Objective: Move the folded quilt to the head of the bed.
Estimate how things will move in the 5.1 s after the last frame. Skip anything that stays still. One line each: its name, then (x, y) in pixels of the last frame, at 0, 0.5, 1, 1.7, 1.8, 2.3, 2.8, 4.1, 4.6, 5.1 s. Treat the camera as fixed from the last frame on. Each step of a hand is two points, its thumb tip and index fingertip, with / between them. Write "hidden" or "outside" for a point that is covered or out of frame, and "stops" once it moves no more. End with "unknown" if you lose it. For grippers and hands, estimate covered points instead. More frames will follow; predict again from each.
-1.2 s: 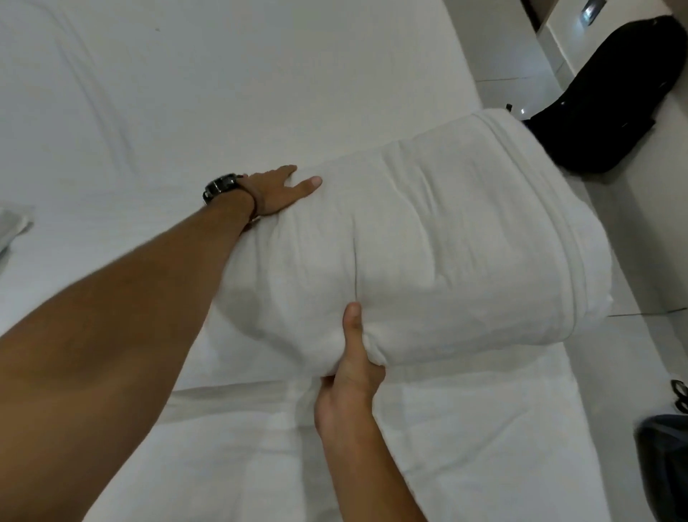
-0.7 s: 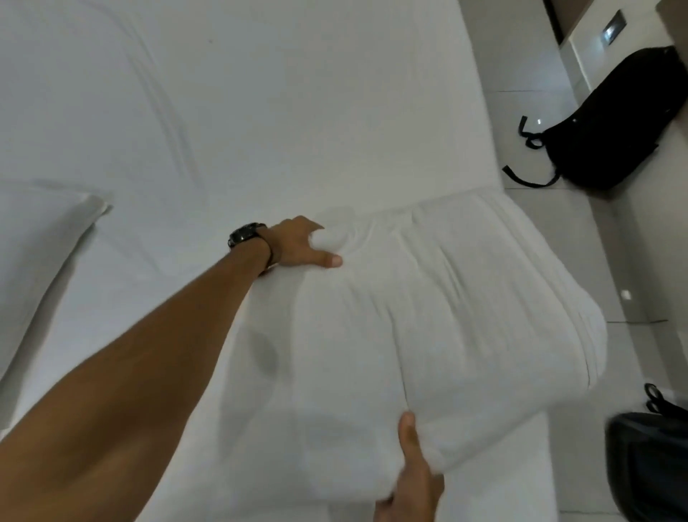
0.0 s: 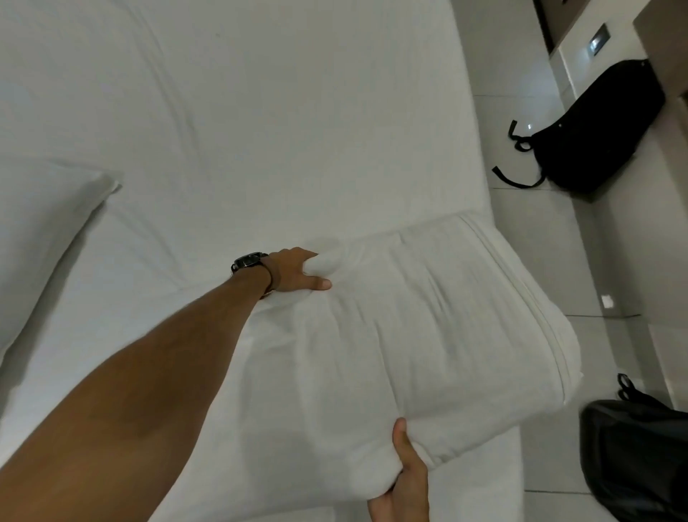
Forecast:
folded white quilt: (360, 371) (292, 390) (70, 410) outside outside outside outside outside outside hidden
white pillow: (38, 237) (38, 237) (38, 237) (38, 237) (38, 237) (38, 237) (38, 237) outside outside outside
left hand: (333, 284)/(326, 270) (139, 322)/(138, 312) outside unknown
right hand: (387, 420)/(371, 411) outside outside outside outside outside outside outside outside outside

